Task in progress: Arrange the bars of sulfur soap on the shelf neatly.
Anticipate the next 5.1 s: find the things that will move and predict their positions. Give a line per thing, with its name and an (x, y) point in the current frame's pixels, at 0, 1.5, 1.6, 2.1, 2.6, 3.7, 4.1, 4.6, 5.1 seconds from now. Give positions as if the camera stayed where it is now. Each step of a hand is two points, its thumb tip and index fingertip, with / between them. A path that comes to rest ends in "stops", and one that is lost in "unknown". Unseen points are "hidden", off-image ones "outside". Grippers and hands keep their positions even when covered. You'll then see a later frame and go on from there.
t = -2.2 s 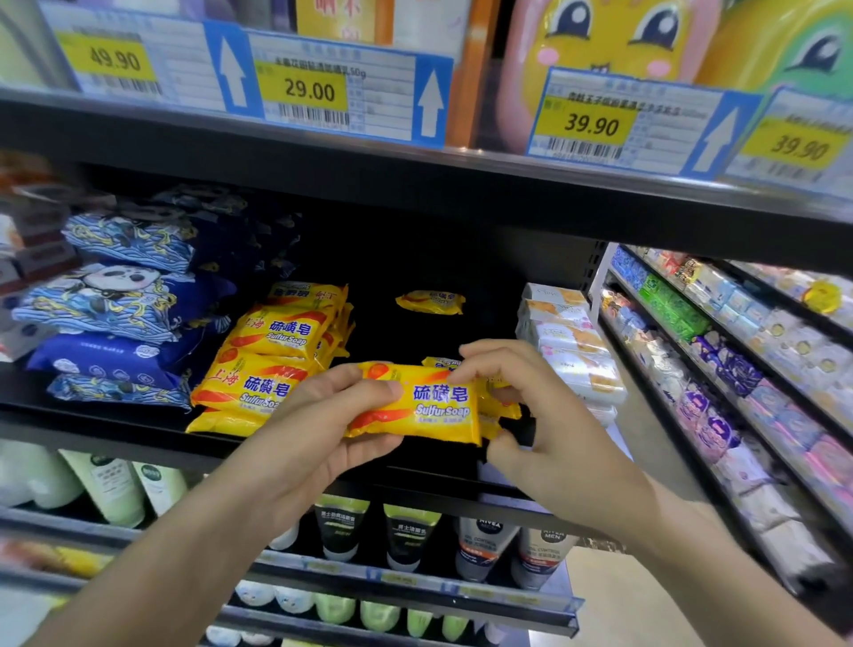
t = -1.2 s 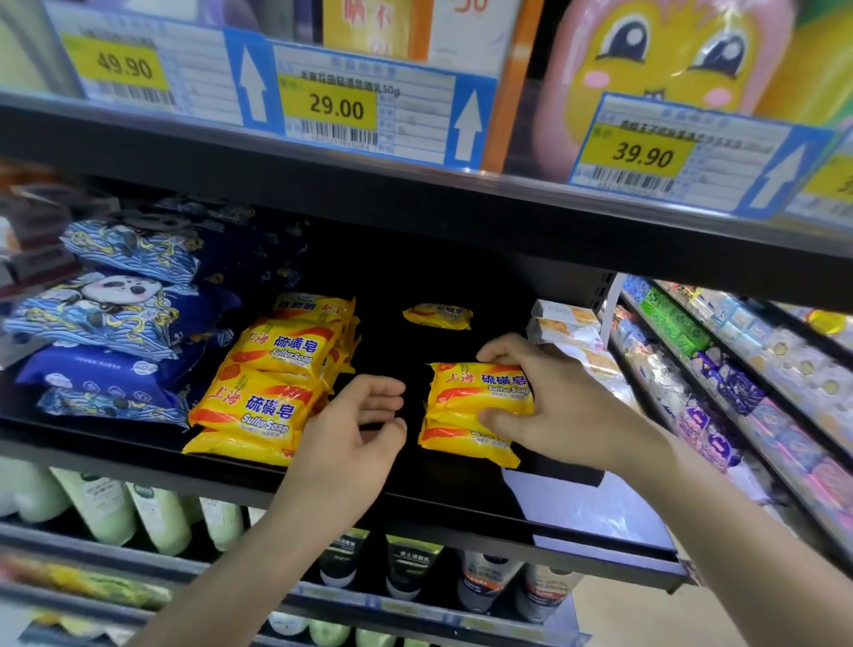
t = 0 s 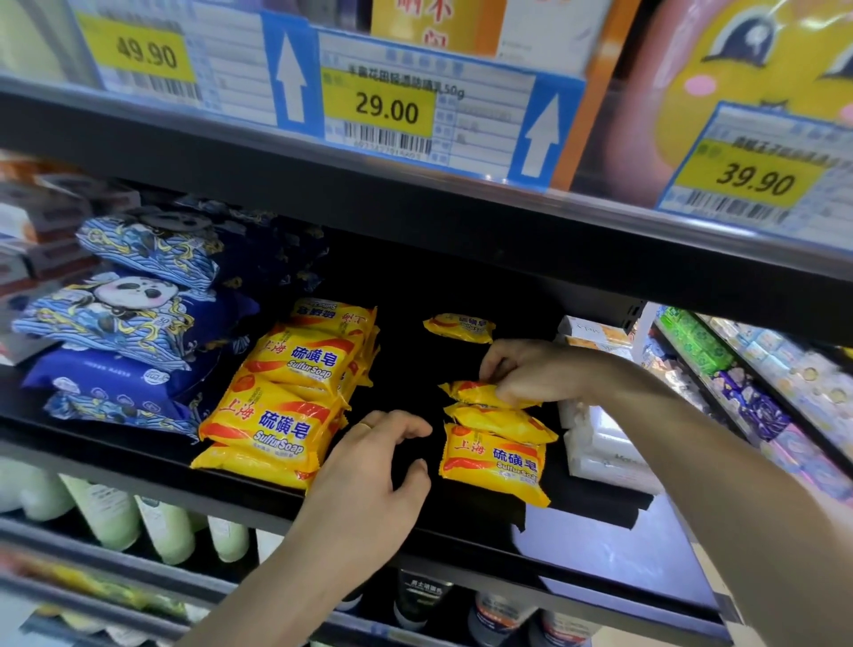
yellow sulfur soap bar: (460, 327) (470, 378) (474, 399) (462, 459) (427, 446) (430, 498) (431, 517) (400, 558) (437, 507)
left hand: (424, 458)/(437, 425) (396, 446)/(415, 403) (397, 417)/(414, 402) (444, 446)/(449, 436) (414, 471)/(406, 436) (333, 479)/(389, 403) (354, 434)/(382, 473) (402, 492)/(422, 490) (427, 471)/(428, 425)
right hand: (507, 399)/(480, 381) (508, 397)/(486, 358) (517, 423)/(500, 379) (490, 503)/(484, 450) (545, 417)/(514, 424) (473, 504)/(466, 496) (464, 536)/(478, 493) (439, 612)/(455, 543) (423, 565)/(444, 494)

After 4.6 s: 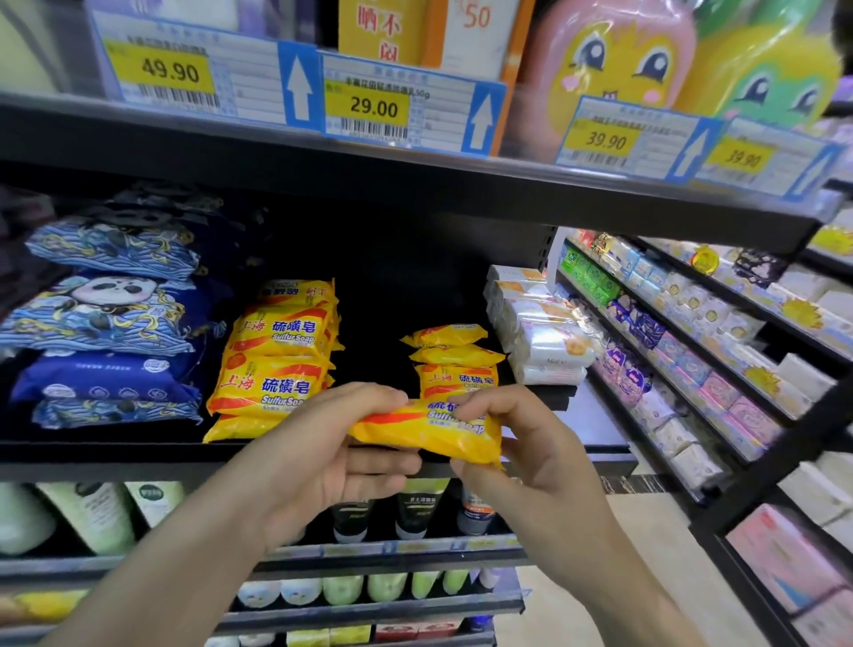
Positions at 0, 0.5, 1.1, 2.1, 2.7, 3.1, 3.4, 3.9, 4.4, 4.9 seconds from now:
yellow sulfur soap bar: (456, 355) (456, 355) (456, 355) (456, 355) (475, 352) (451, 352) (430, 333) (401, 306) (389, 305) (389, 305)
yellow sulfur soap bar: (429, 428) (442, 398) (403, 281) (377, 286) (387, 286) stops
yellow sulfur soap bar: (445, 335) (445, 335) (445, 335) (445, 335) (457, 330) (427, 310) (407, 297) (378, 277) (386, 271) (386, 271)
yellow sulfur soap bar: (283, 328) (283, 328) (283, 328) (283, 328) (283, 328) (283, 328) (283, 328) (283, 328) (283, 328) (302, 332)
left hand: (413, 397)/(420, 403) (422, 388)/(416, 355) (414, 379)/(420, 355) (427, 375)/(433, 350) (458, 343)/(462, 325) (410, 362)/(431, 352) unknown
right hand: (457, 466)/(459, 419) (437, 446)/(440, 398) (405, 295)/(397, 271) (384, 286)/(374, 275) (453, 343)/(432, 325) unknown

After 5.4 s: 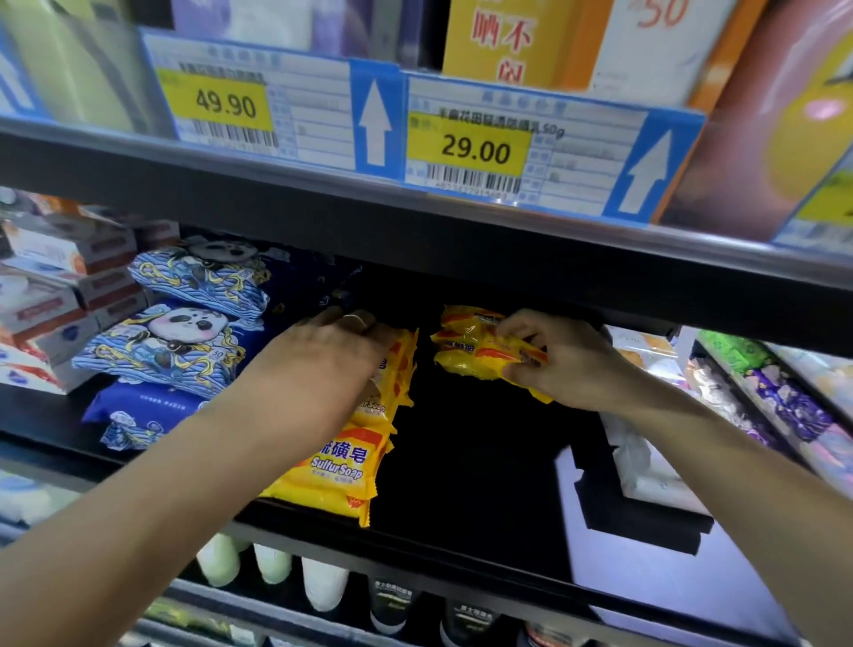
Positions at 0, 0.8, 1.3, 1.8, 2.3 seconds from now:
yellow sulfur soap bar: (508, 358) (465, 347) (462, 335) hidden hidden
yellow sulfur soap bar: (373, 367) (477, 376) (464, 372) (461, 393) (461, 393)
yellow sulfur soap bar: (374, 339) (374, 339) (374, 339) (367, 345) (410, 309)
yellow sulfur soap bar: (333, 456) (333, 456) (333, 456) (341, 455) (348, 445)
left hand: (376, 367)/(416, 308) (471, 451)/(472, 424) (470, 394)/(470, 378) (359, 482)/(368, 408) (301, 504)/(349, 425)
right hand: (505, 373)/(495, 333) (478, 344)/(477, 347) (469, 342)/(462, 337) (368, 361)/(361, 326) (413, 332)/(413, 312)

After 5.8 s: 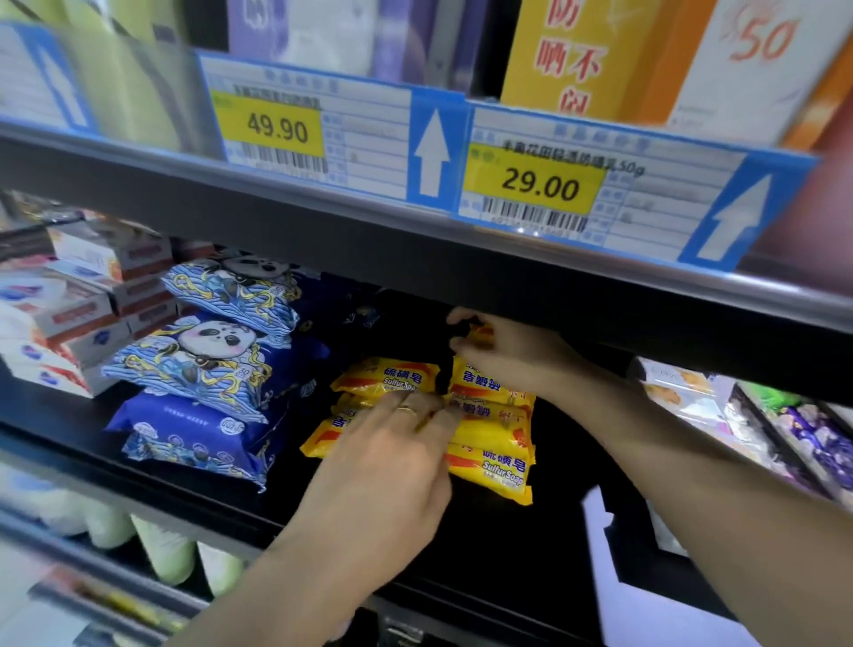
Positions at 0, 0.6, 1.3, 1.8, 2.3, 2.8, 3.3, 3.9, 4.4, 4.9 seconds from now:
yellow sulfur soap bar: (357, 438) (376, 454) (450, 420) (502, 396) hidden hidden hidden hidden hidden hidden
yellow sulfur soap bar: (386, 378) (380, 377) (516, 333) (508, 342) hidden hidden hidden hidden hidden hidden
yellow sulfur soap bar: hidden (381, 400) (381, 400) (381, 400) (381, 400) (374, 396) (398, 331) (491, 355) (502, 363) (502, 363)
left hand: (440, 468)/(460, 415) (334, 491)/(376, 442) unknown
right hand: (449, 340)/(445, 331) (386, 398)/(368, 358) (527, 353)/(527, 362) (520, 360)/(516, 360) (444, 346)/(442, 331) (375, 418)/(364, 375) (386, 359)/(379, 307) (484, 365)/(466, 337) (535, 531)/(512, 498) outside

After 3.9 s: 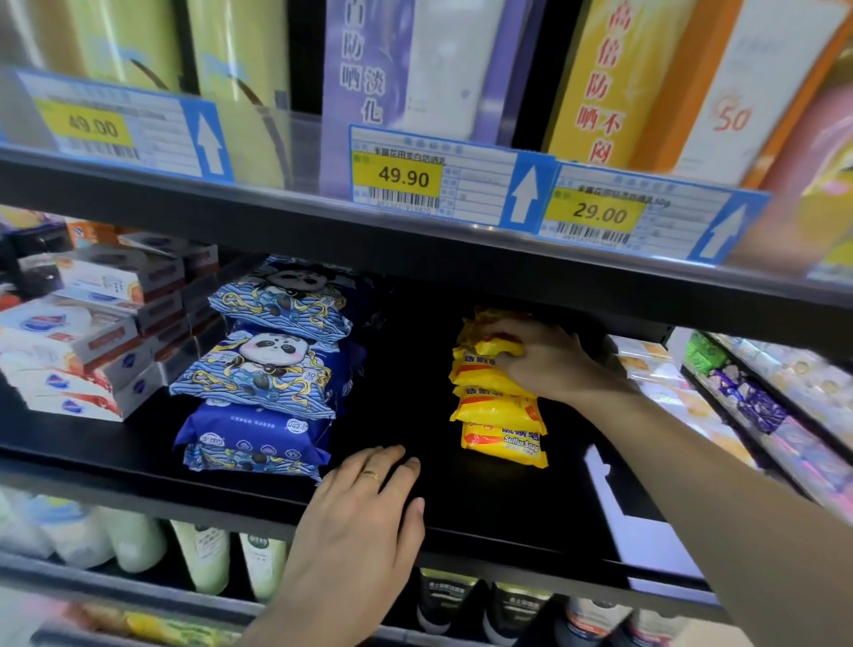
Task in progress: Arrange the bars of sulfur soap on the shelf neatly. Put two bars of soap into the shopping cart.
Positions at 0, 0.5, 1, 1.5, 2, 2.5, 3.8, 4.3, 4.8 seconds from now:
white and orange Mely soap bar: (702, 446) (702, 446) (702, 446) (704, 453) (672, 502) (669, 514) (683, 508) (686, 507) (669, 499)
left hand: (414, 504)/(415, 471) (505, 501)/(506, 468) (604, 511)/(606, 494) (598, 516)/(608, 499) (697, 553)/(652, 450) (673, 558)/(653, 470) (668, 531)/(674, 475) (682, 525)/(673, 485) (666, 495)/(652, 472)
right hand: (494, 353)/(475, 330) (567, 479)/(546, 455) (784, 585)/(770, 564) (713, 488)/(708, 435) (682, 547)/(697, 490) (689, 563)/(698, 482) (708, 559)/(693, 474) (712, 540)/(696, 488) (691, 560)/(733, 449)

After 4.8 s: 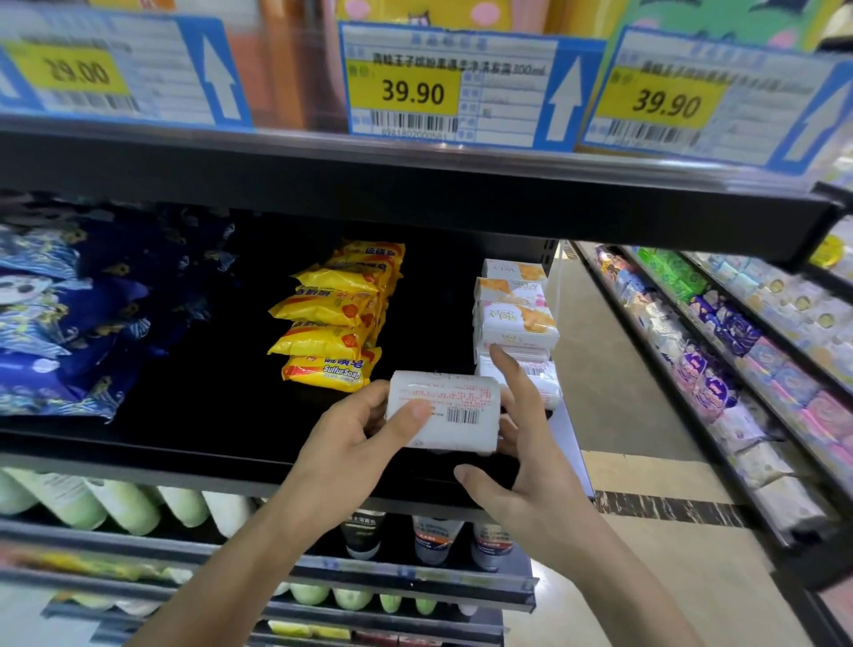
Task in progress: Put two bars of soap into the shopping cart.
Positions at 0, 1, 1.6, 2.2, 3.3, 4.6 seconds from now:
white and orange Mely soap bar: (444, 411) (453, 408) (446, 411) (401, 402) (402, 405) (392, 410)
white and orange Mely soap bar: (525, 382) (525, 382) (525, 382) (525, 382) (515, 378) (481, 430)
left hand: (423, 406)/(434, 386) (376, 395)/(388, 402) (428, 435)/(425, 387) (389, 385)/(364, 360) (383, 424)/(379, 376) (441, 476)/(440, 374)
right hand: (459, 468)/(491, 355) (472, 442)/(477, 391) (472, 440)/(468, 400) (405, 413)/(430, 396) (510, 416)/(514, 364) (491, 485)/(510, 396)

